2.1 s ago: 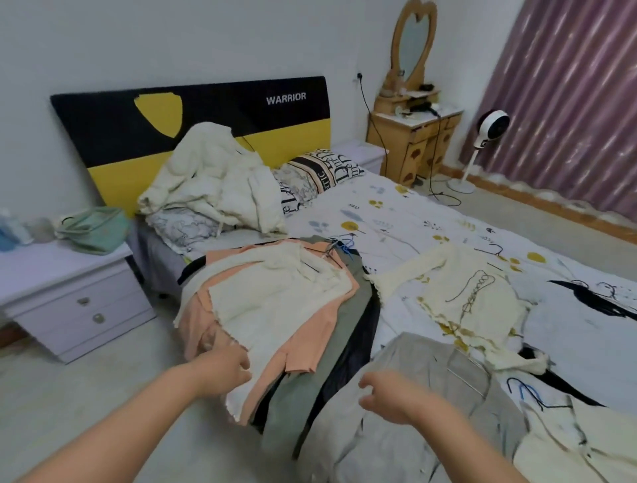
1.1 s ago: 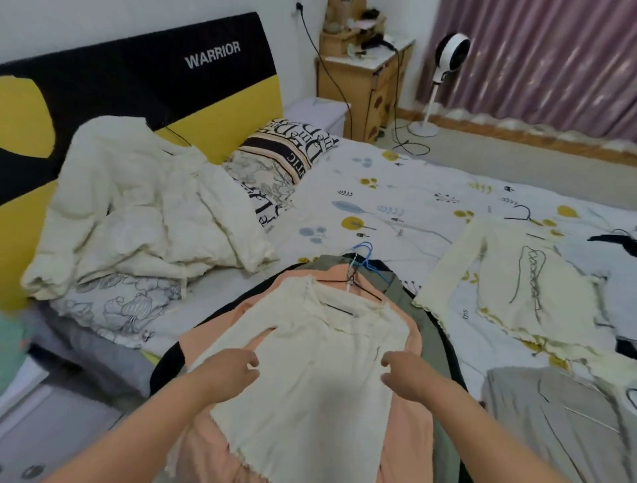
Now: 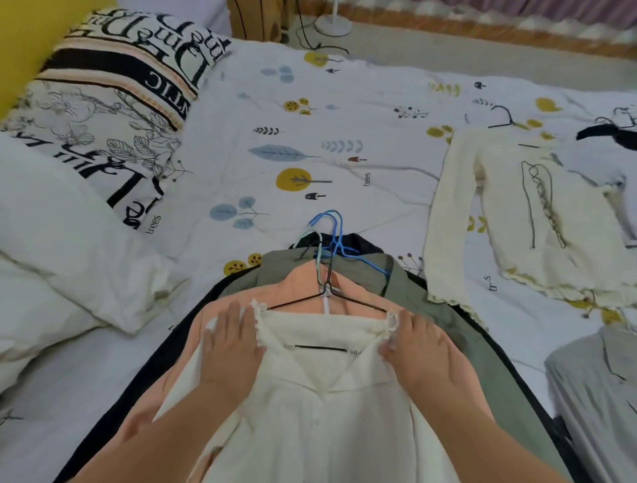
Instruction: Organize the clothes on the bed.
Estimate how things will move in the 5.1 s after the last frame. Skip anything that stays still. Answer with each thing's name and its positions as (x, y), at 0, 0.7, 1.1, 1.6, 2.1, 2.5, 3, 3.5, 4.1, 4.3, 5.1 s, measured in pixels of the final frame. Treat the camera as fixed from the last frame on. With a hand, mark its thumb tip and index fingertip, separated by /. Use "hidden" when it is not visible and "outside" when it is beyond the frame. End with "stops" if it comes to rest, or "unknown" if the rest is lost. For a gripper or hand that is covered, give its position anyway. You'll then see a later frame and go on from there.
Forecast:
cream collared cardigan on black hanger: (318, 423) (319, 408) outside hidden hidden hidden hidden hidden outside outside (547, 228)
left hand: (260, 339)/(245, 303) (247, 304)/(234, 301) (158, 383)/(39, 459) unknown
right hand: (384, 340)/(401, 315) (408, 331)/(423, 327) outside unknown

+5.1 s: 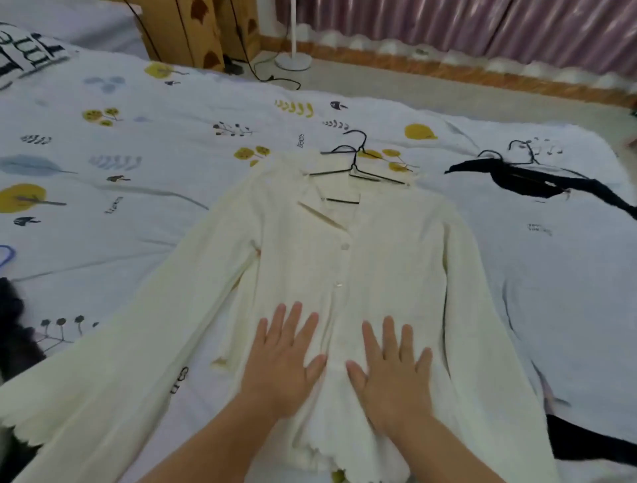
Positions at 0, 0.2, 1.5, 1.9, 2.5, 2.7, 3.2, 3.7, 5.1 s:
left hand: (323, 346)/(308, 330) (322, 355)/(311, 315) unknown
right hand: (344, 353)/(375, 318) (363, 370)/(367, 338) unknown

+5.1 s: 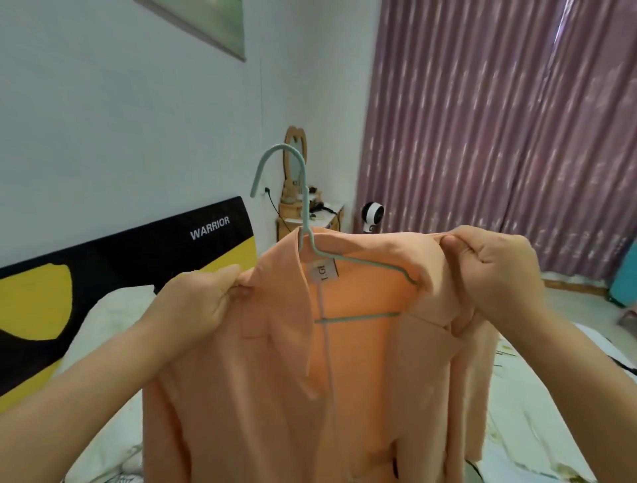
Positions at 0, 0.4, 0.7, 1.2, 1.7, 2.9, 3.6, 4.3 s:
peach blazer on mint hanger: (328, 388) (176, 308) (243, 284) (311, 260) (376, 254) (308, 319) (306, 332) (313, 336)
sage green shirt on blue hanger: (458, 471) (458, 471) (458, 471) (458, 471) (458, 471) (458, 471) (458, 471) outside
left hand: (241, 285)/(237, 286) (138, 219)/(152, 219) unknown
right hand: (449, 234)/(439, 245) (330, 217)/(341, 195) unknown

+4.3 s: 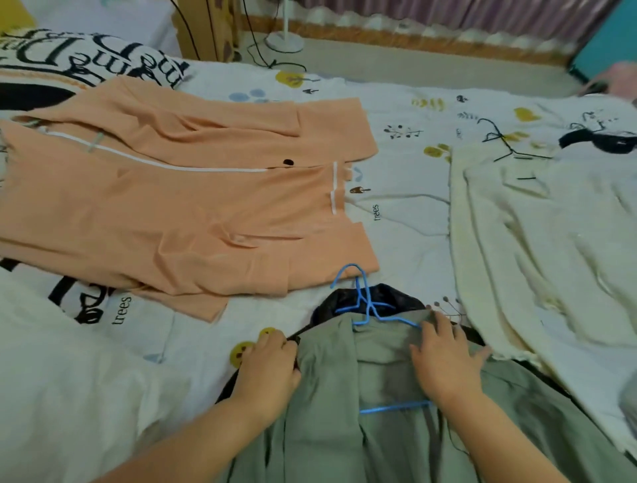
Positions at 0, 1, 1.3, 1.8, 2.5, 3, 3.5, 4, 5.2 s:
sage green shirt on blue hanger: (383, 428) hidden hidden hidden hidden hidden hidden hidden outside

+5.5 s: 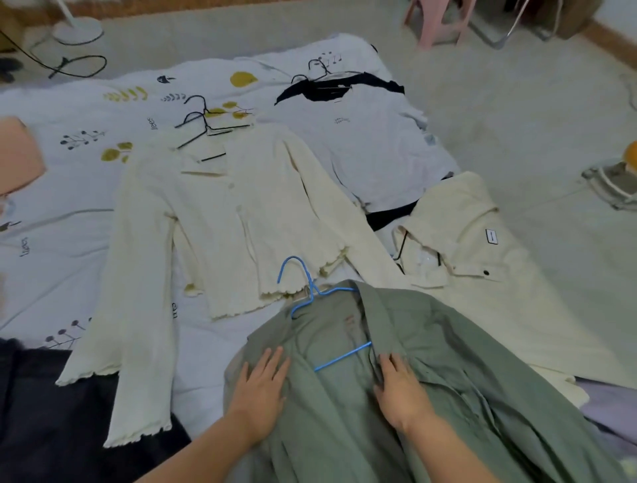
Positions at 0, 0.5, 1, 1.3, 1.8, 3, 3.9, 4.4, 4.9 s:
sage green shirt on blue hanger: (368, 418) (390, 467) stops
black leather jacket on blue hanger: (55, 428) (55, 428) (55, 428) (55, 428) (55, 428) (55, 428) outside hidden hidden
left hand: (281, 425)/(282, 383) (294, 478)/(296, 450) outside unknown
right hand: (374, 381)/(379, 349) (416, 465)/(396, 440) outside unknown

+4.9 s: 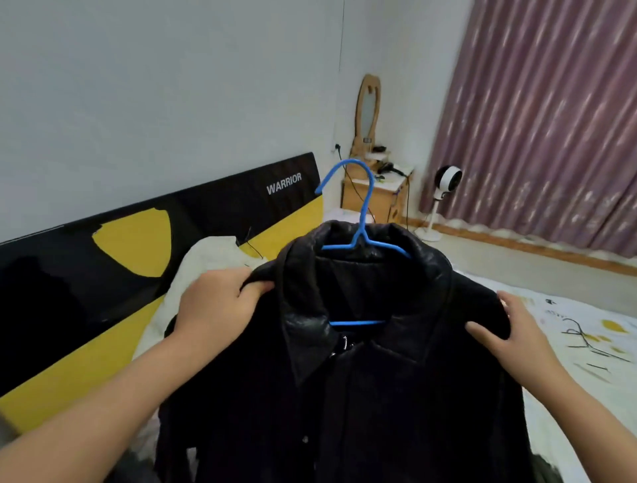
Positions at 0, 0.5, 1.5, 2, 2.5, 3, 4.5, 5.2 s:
black leather jacket on blue hanger: (343, 408) (283, 278) (238, 276) (236, 296) (234, 359) stops
dark olive striped shirt on pink hanger: (412, 388) (412, 388) (412, 388) (412, 388) (412, 388) (412, 388) (448, 444) (469, 460)
left hand: (269, 270)/(259, 283) (240, 152)/(219, 172) (239, 211)/(230, 211) (241, 252)/(245, 233) (263, 263)/(260, 262) (318, 334)/(313, 335) (411, 394)/(405, 391) (415, 396)/(400, 393)
right hand: (465, 327)/(488, 292) (374, 298)/(375, 288) (256, 286)/(277, 271) (256, 300)/(264, 291) (279, 294)/(284, 288) (349, 350)/(350, 351) (491, 439)/(491, 424) (587, 477)/(593, 440)

